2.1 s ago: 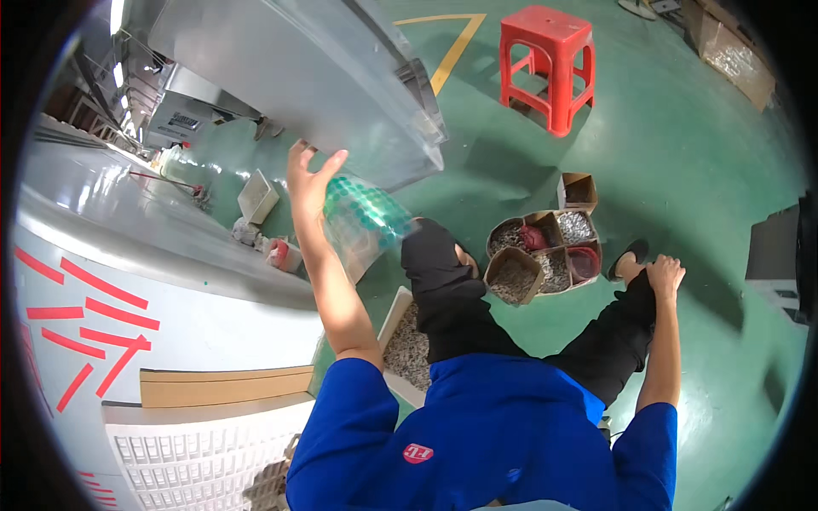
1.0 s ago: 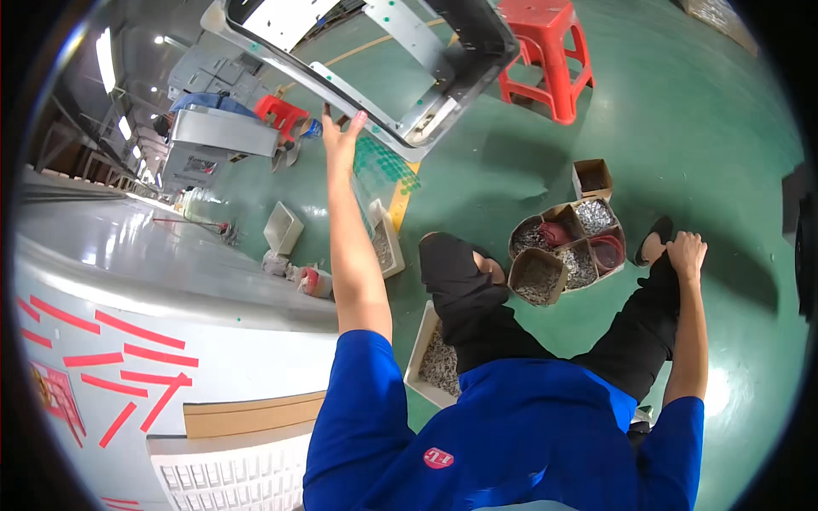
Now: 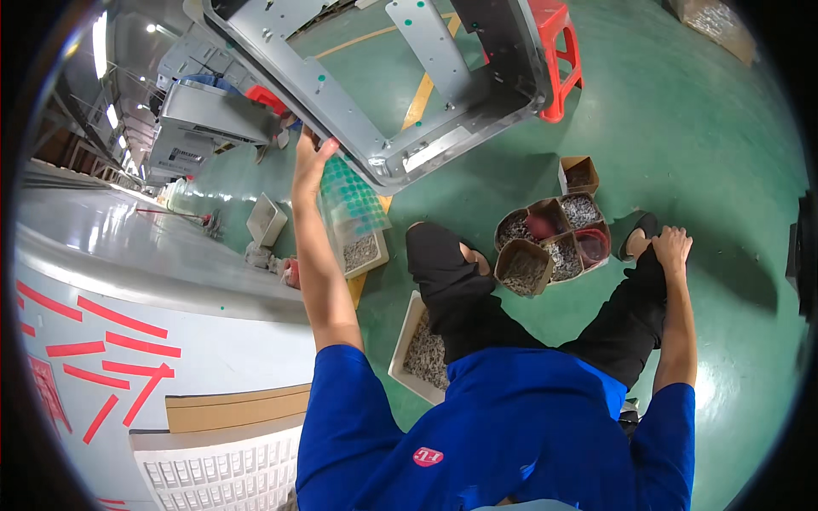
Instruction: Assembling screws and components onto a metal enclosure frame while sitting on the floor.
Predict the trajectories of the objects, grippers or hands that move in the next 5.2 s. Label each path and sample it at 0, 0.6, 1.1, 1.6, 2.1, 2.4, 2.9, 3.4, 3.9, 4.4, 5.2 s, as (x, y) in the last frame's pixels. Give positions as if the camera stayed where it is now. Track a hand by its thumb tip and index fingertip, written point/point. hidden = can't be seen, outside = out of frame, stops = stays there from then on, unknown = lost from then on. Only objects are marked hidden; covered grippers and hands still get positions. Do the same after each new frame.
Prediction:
clear sheet of green dot stickers: (351, 202) (370, 172) (427, 196) (486, 224) (438, 264) (436, 265) (459, 244) (460, 255) (477, 303) (474, 323) (451, 252)
gray metal enclosure frame: (383, 77) (397, 46) (429, 30) (442, 28) stops
left hand: (339, 137)/(322, 112) (365, 111)/(335, 87) (441, 112)/(371, 87) (487, 158)/(468, 161) (469, 222)/(469, 224) (462, 214)/(459, 217) (434, 213)/(433, 212) (449, 225)/(432, 225) (470, 259)/(426, 228) (470, 279)/(421, 252) (441, 196)/(437, 205)
right hand: (660, 237)/(667, 235) (660, 238)/(666, 237) (659, 236)/(667, 233) (664, 234)/(670, 230) (665, 235)/(672, 232) (665, 233)/(669, 231) (674, 241)/(679, 240) (667, 239)/(671, 239) (668, 230)/(675, 220) (657, 241)/(670, 235) (657, 239)/(670, 232)

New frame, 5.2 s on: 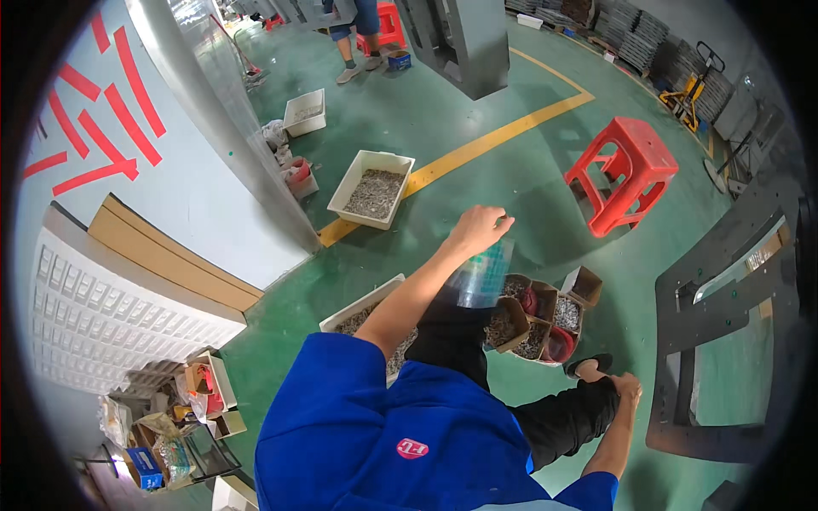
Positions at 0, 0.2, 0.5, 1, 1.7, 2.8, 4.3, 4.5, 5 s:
clear sheet of green dot stickers: (481, 272) (476, 290) stops
left hand: (510, 226)/(499, 229) (497, 243)/(488, 244) stops

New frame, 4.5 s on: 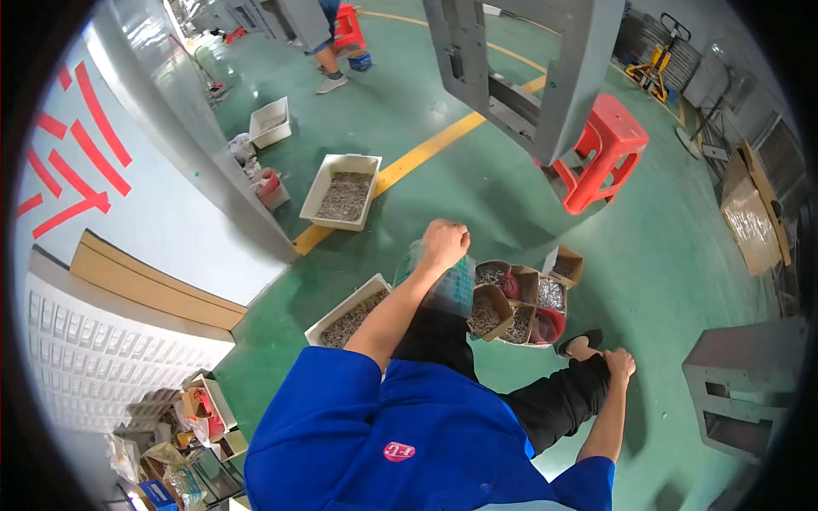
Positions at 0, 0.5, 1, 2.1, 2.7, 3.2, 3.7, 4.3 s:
clear sheet of green dot stickers: (450, 284) (454, 286) (453, 286) (583, 260) (431, 235) (471, 176) (475, 158) (491, 177)
gray metal enclosure frame: (524, 74) (524, 74) (524, 74) (657, 130) (482, 48) (548, 68) (576, 104) (606, 113)
left hand: (466, 234)/(461, 236) (469, 235)/(465, 237) (470, 236)/(465, 238) (625, 211)/(601, 174) (462, 166)/(422, 106) (505, 123)/(483, 71) (509, 117)/(514, 82) (530, 137)/(531, 98)

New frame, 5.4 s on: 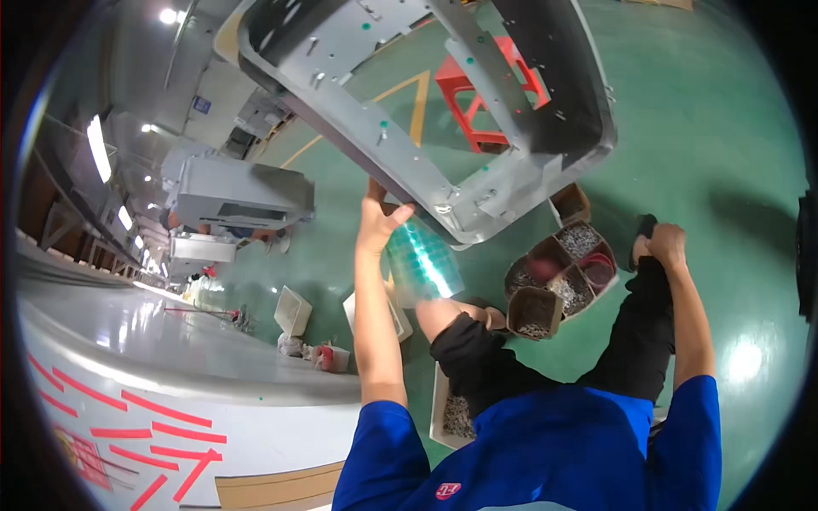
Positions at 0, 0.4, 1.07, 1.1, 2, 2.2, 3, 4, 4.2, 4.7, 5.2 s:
clear sheet of green dot stickers: (421, 262) (460, 257) (498, 285) (501, 284) (506, 296) (489, 291) (561, 271) (360, 213) (356, 212) (351, 254) (326, 313)
gray metal enclosure frame: (422, 102) (459, 98) (486, 96) (483, 95) (502, 71) (521, 69) (219, 412) (685, 120) (668, 136) (625, 120) (676, 189)
gray metal enclosure frame: (243, 195) (243, 195) (243, 195) (243, 195) (243, 195) (243, 195) (243, 195) (268, 215) (260, 211) (261, 210) (252, 213)
left hand: (412, 208)/(388, 163) (455, 197)/(417, 148) (526, 204)/(433, 153) (527, 205)/(435, 156) (525, 214)/(437, 155) (516, 212)/(450, 147) (650, 227)/(583, 149) (352, 165)/(334, 151) (344, 164)/(329, 149) (327, 219)/(309, 183) (303, 267)/(269, 258)
right hand: (652, 236)/(658, 236) (653, 242)/(659, 241) (653, 242)/(659, 240) (653, 242)/(660, 240) (651, 241)/(658, 238) (651, 241)/(658, 238) (663, 237)/(667, 228) (662, 177)/(662, 164) (646, 180)/(645, 167) (650, 178)/(644, 176) (638, 184)/(631, 178)

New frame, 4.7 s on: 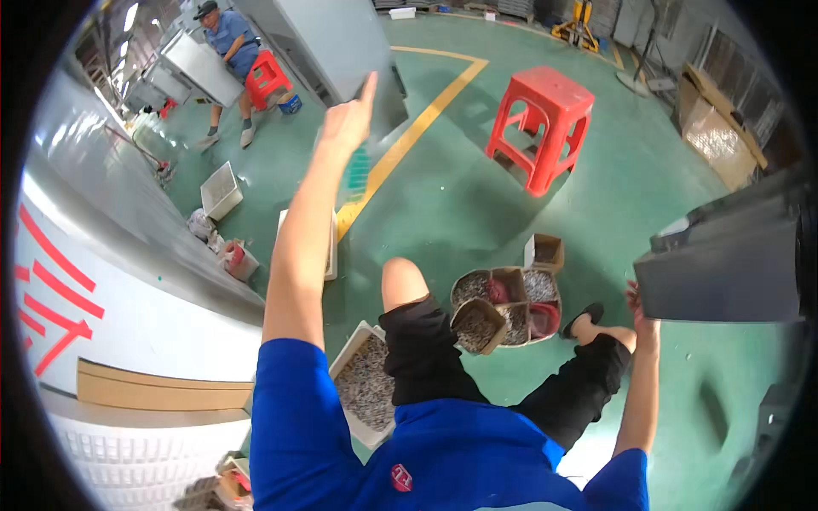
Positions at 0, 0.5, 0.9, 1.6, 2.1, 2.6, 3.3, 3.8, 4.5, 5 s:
clear sheet of green dot stickers: (354, 172) (286, 219) (367, 184) (310, 209) (303, 231) (312, 228) (323, 226) (364, 259) (356, 278) (411, 248)
gray metal enclosure frame: (722, 262) (727, 320) (727, 320) (727, 320) (727, 320) (727, 320) (727, 320) hidden hidden hidden
gray metal enclosure frame: (332, 57) (290, 59) (329, 47) (365, 80) (374, 115) (400, 111) (409, 69) (437, 82) (406, 130) (429, 156)
left hand: (354, 121)/(367, 73) (290, 154)/(261, 122) (361, 105)/(289, 114) (312, 142)/(298, 120) (300, 167)/(294, 142) (317, 161)/(303, 128) (334, 161)/(321, 124) (381, 182)/(341, 135) (359, 174)/(324, 155) (461, 161)/(398, 133)
right hand: (643, 282)/(637, 277) (631, 280)/(626, 271) (621, 285)/(617, 278) (580, 298)/(575, 294) (523, 274)/(521, 262) (472, 230)/(472, 218) (481, 230)/(483, 223) (512, 230)/(514, 222) (551, 249)/(548, 236) (496, 332)/(493, 326)

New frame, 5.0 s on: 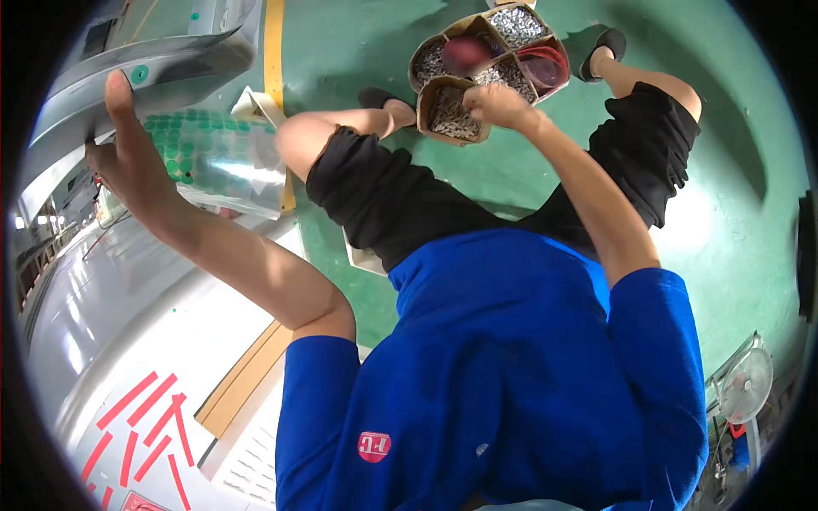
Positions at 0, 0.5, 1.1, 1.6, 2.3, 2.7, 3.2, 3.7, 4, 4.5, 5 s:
clear sheet of green dot stickers: (215, 160) (244, 111) (221, 175) (196, 222) (435, 198) (518, 352) hidden hidden hidden hidden hidden
gray metal enclosure frame: (134, 83) (115, 56) outside hidden hidden hidden hidden hidden hidden hidden hidden
left hand: (122, 76)/(106, 106) (146, 6)/(104, 70) (147, 120)/(138, 128) (265, 175)/(251, 178) (308, 36)/(70, 102) unknown
right hand: (474, 112)/(469, 105) (532, 89)/(530, 85) outside outside unknown

